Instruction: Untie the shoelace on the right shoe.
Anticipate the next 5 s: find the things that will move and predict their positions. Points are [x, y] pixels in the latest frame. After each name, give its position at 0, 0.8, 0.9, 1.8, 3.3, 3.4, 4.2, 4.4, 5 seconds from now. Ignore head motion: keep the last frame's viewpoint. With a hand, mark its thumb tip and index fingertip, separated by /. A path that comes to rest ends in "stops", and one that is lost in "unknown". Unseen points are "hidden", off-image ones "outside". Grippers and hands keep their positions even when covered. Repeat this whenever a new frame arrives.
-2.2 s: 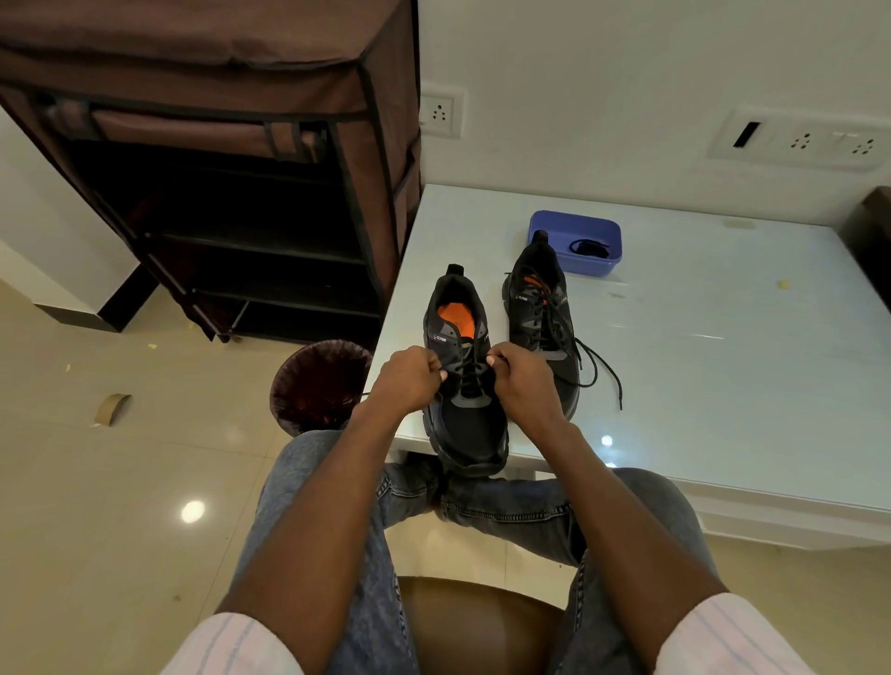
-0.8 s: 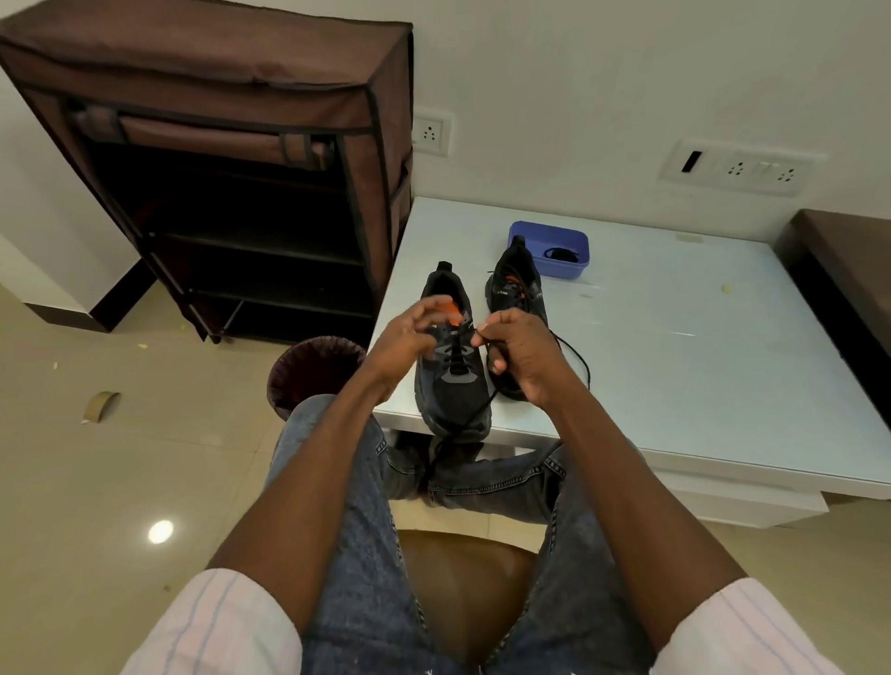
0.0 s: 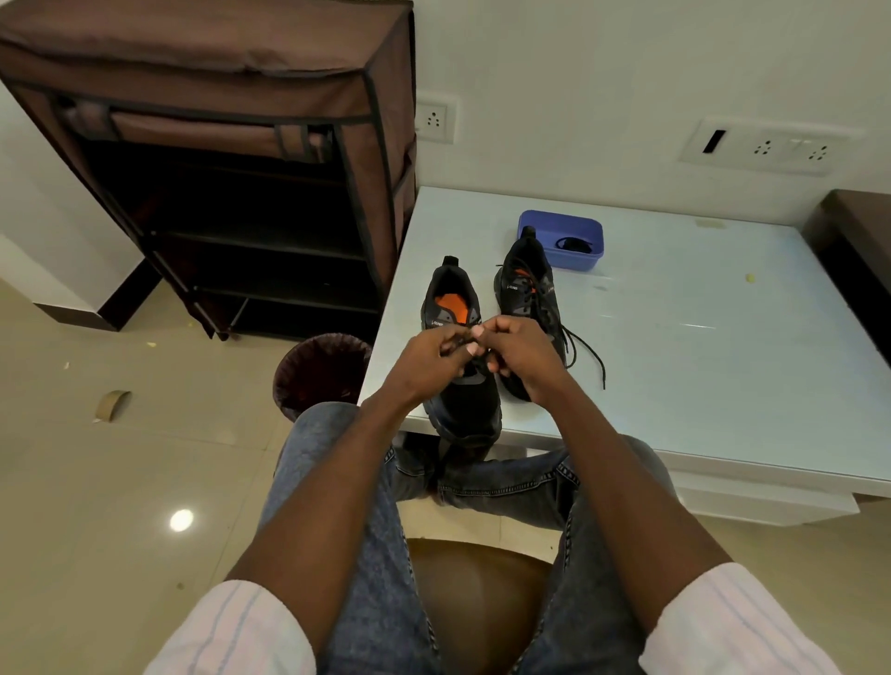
black shoelace: [471, 345] [468, 345] [468, 341] [466, 340] [468, 340] [468, 340] [469, 336] [479, 327] [475, 329]
left hand: [468, 344]/[472, 349] [462, 341]/[465, 338] [455, 335]/[459, 333] [460, 329]/[470, 330] [462, 310]/[454, 305] [458, 312]/[452, 306] [451, 317]/[446, 309] [446, 316]/[442, 305] [448, 313]/[438, 300]
right hand: [479, 333]/[473, 340] [478, 341]/[480, 337] [483, 334]/[485, 337] [474, 335]/[473, 347] [489, 323]/[487, 335] [492, 326]/[489, 335] [497, 325]/[489, 325] [570, 308]/[556, 306] [515, 318]/[505, 328]

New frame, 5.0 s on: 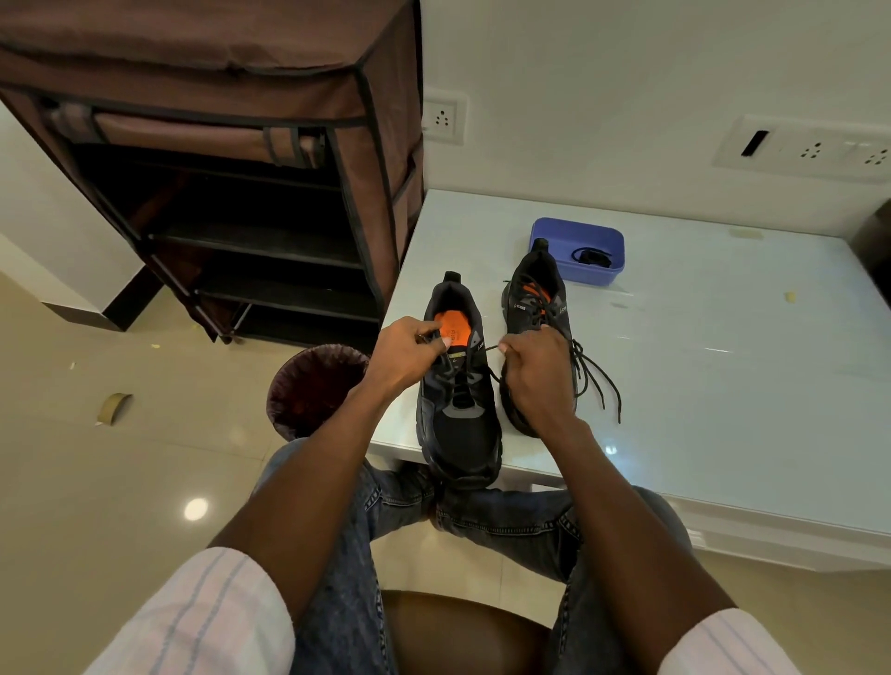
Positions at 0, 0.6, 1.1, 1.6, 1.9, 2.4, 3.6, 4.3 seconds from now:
black shoelace: [476, 355] [480, 351] [468, 367] [462, 392] [460, 388] [474, 372] [462, 378] [457, 364]
left hand: [446, 337]/[437, 321] [446, 339]/[438, 322] [435, 371]/[429, 358] [452, 426]/[431, 377] [429, 407]/[437, 399] [436, 369]/[443, 372] [459, 380]/[448, 388] [430, 359]/[429, 365]
right hand: [520, 344]/[509, 355] [548, 339]/[542, 336] [508, 370]/[515, 334] [488, 415]/[458, 406] [481, 413]/[466, 395] [546, 367]/[544, 381] [470, 387]/[462, 374] [469, 344]/[462, 340]

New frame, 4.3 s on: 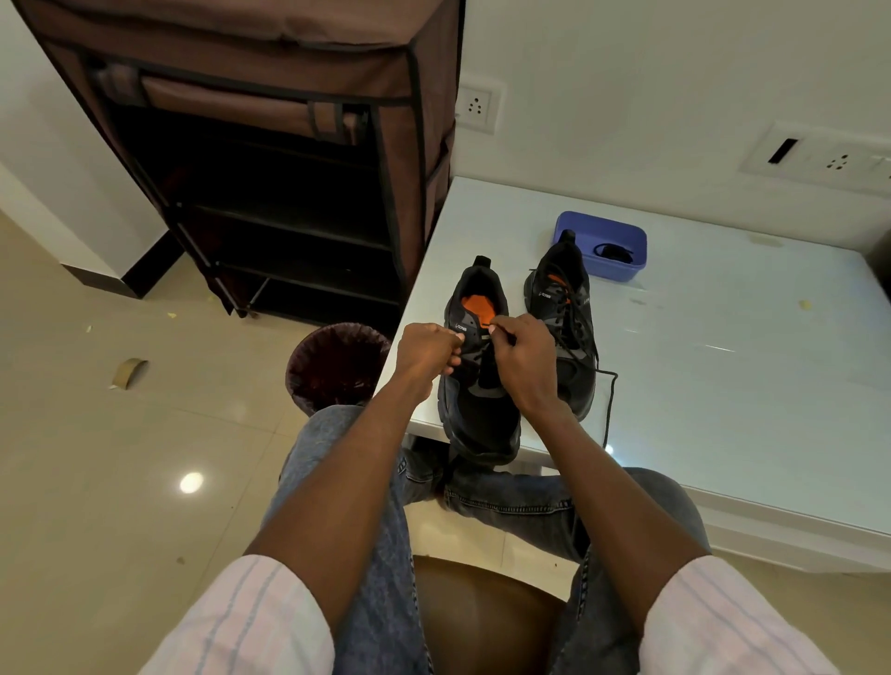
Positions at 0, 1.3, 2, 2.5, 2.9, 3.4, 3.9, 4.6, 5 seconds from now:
left hand: [457, 339]/[457, 344] [443, 349]/[458, 335] [451, 343]/[462, 331] [465, 329]/[467, 338] [423, 321]/[431, 323] [441, 335]/[435, 306] [349, 316]/[350, 308] [372, 311]/[379, 300] [461, 346]/[467, 323]
right hand: [497, 327]/[490, 322] [483, 336]/[479, 342] [484, 339]/[474, 328] [489, 338]/[488, 315] [475, 403]/[474, 384] [473, 412]/[476, 385] [451, 428]/[475, 372] [462, 464]/[465, 378] [453, 431]/[467, 374]

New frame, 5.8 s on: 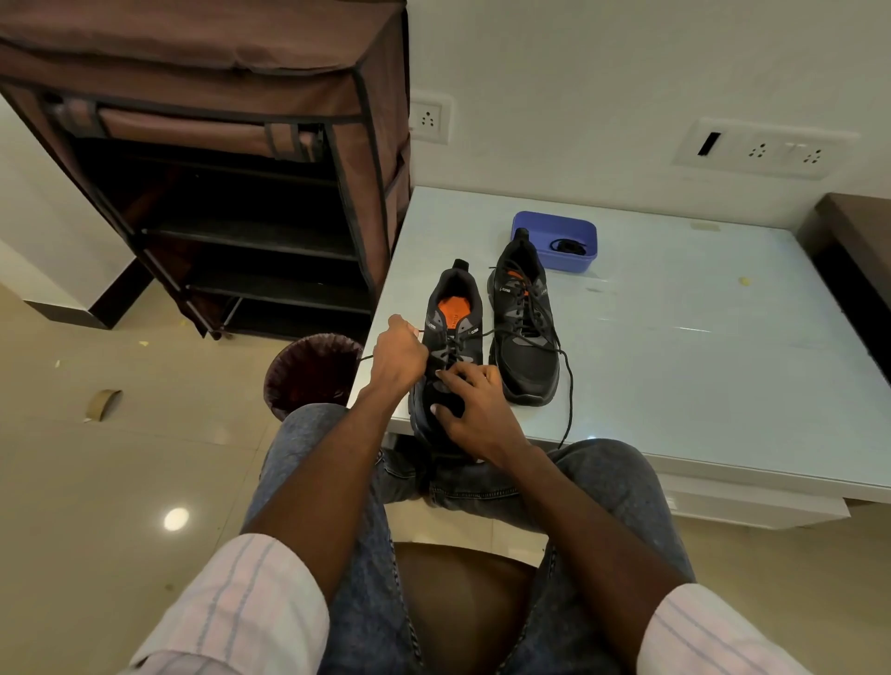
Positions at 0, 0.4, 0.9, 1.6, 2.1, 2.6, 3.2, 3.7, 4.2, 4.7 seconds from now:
black shoelace: [448, 340] [449, 346] [451, 344] [459, 356] [455, 336] [453, 350] [458, 353] [448, 340] stops
left hand: [410, 345]/[411, 335] [412, 348]/[411, 336] [410, 348]/[413, 342] [444, 346]/[464, 348] [402, 319]/[411, 316] [447, 345]/[452, 348] [434, 342]/[439, 341] [446, 328]/[442, 336] [434, 324]/[433, 316] [434, 332]/[434, 318]
right hand: [436, 405]/[440, 371] [485, 364]/[482, 339] [493, 362]/[493, 322] [461, 348]/[442, 336] [539, 338]/[538, 348] [463, 355]/[456, 355] [479, 364]/[475, 359] [457, 337]/[449, 333] [464, 317]/[452, 326] [451, 320]/[446, 322]

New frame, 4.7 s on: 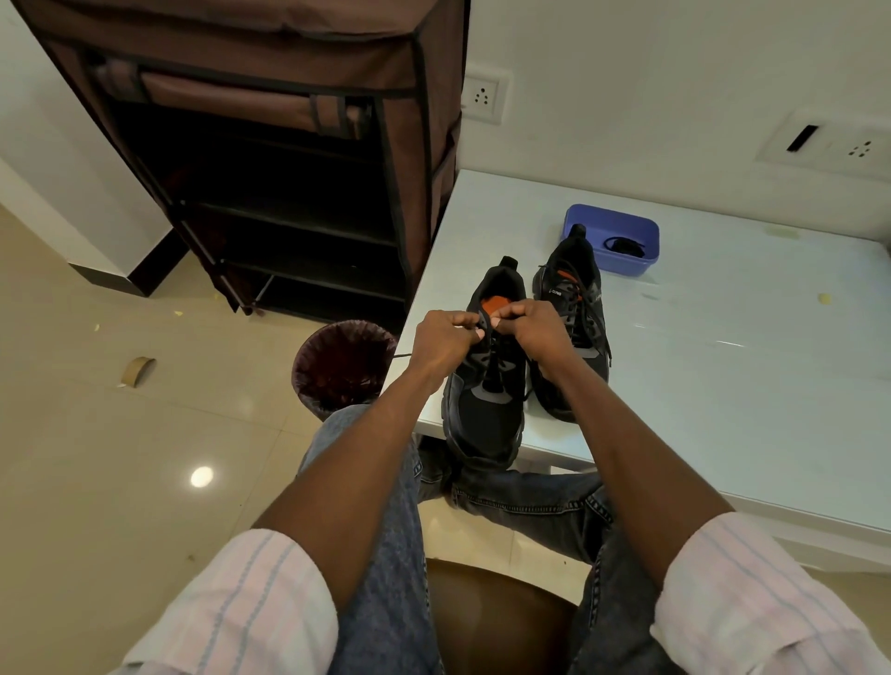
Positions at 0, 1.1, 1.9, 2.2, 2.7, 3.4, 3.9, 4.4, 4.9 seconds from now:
black shoelace: [491, 340] [482, 338] [492, 344] [471, 328] [488, 339] [483, 337] [492, 362] [499, 355] [499, 344]
left hand: [477, 335]/[477, 318] [457, 328]/[466, 323] [469, 330]/[479, 334] [367, 294]/[376, 284] [462, 324]/[472, 325] [445, 319]/[444, 309] [476, 395]/[475, 407] [446, 375]/[468, 366] [449, 341]/[445, 356]
right hand: [497, 323]/[491, 326] [483, 389]/[487, 367] [481, 408]/[488, 376] [479, 407]/[489, 374] [476, 407]/[491, 366] [477, 401]/[493, 367] [498, 383]/[499, 390] [536, 355]/[520, 377] [600, 356]/[596, 343]

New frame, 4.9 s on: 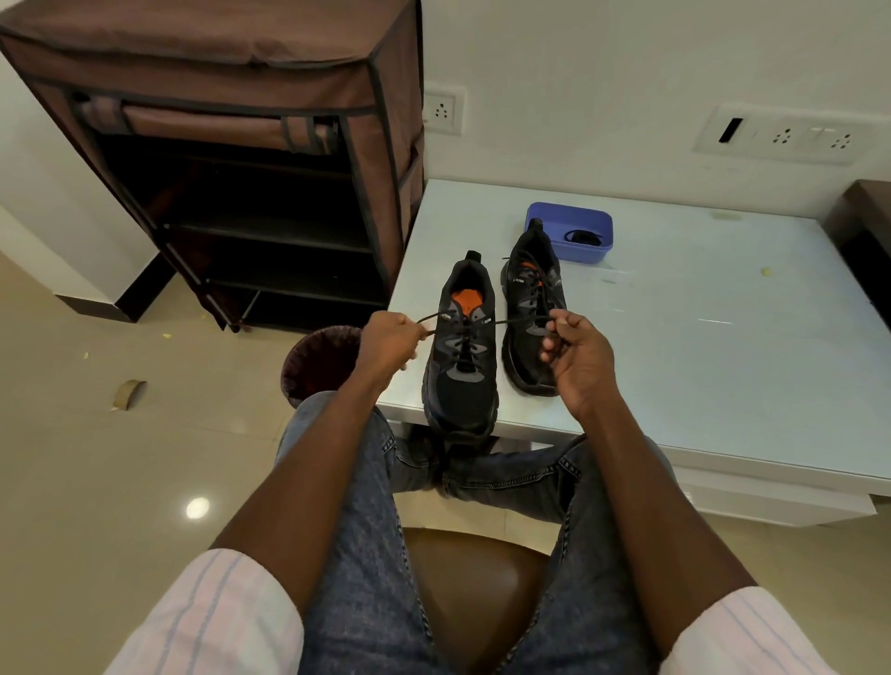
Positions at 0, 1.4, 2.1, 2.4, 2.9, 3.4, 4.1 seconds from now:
left hand: [421, 328]/[419, 343] [478, 337]/[483, 336] [458, 303]/[459, 309] [467, 310]/[472, 316] [474, 309]/[474, 310] [471, 313]/[475, 315] [470, 311]/[465, 309]
right hand: [556, 329]/[551, 317] [491, 336]/[498, 324] [501, 318]/[481, 311] [500, 319]/[482, 310] [493, 327]/[492, 321] [491, 328]/[490, 321] [492, 333]/[487, 330]

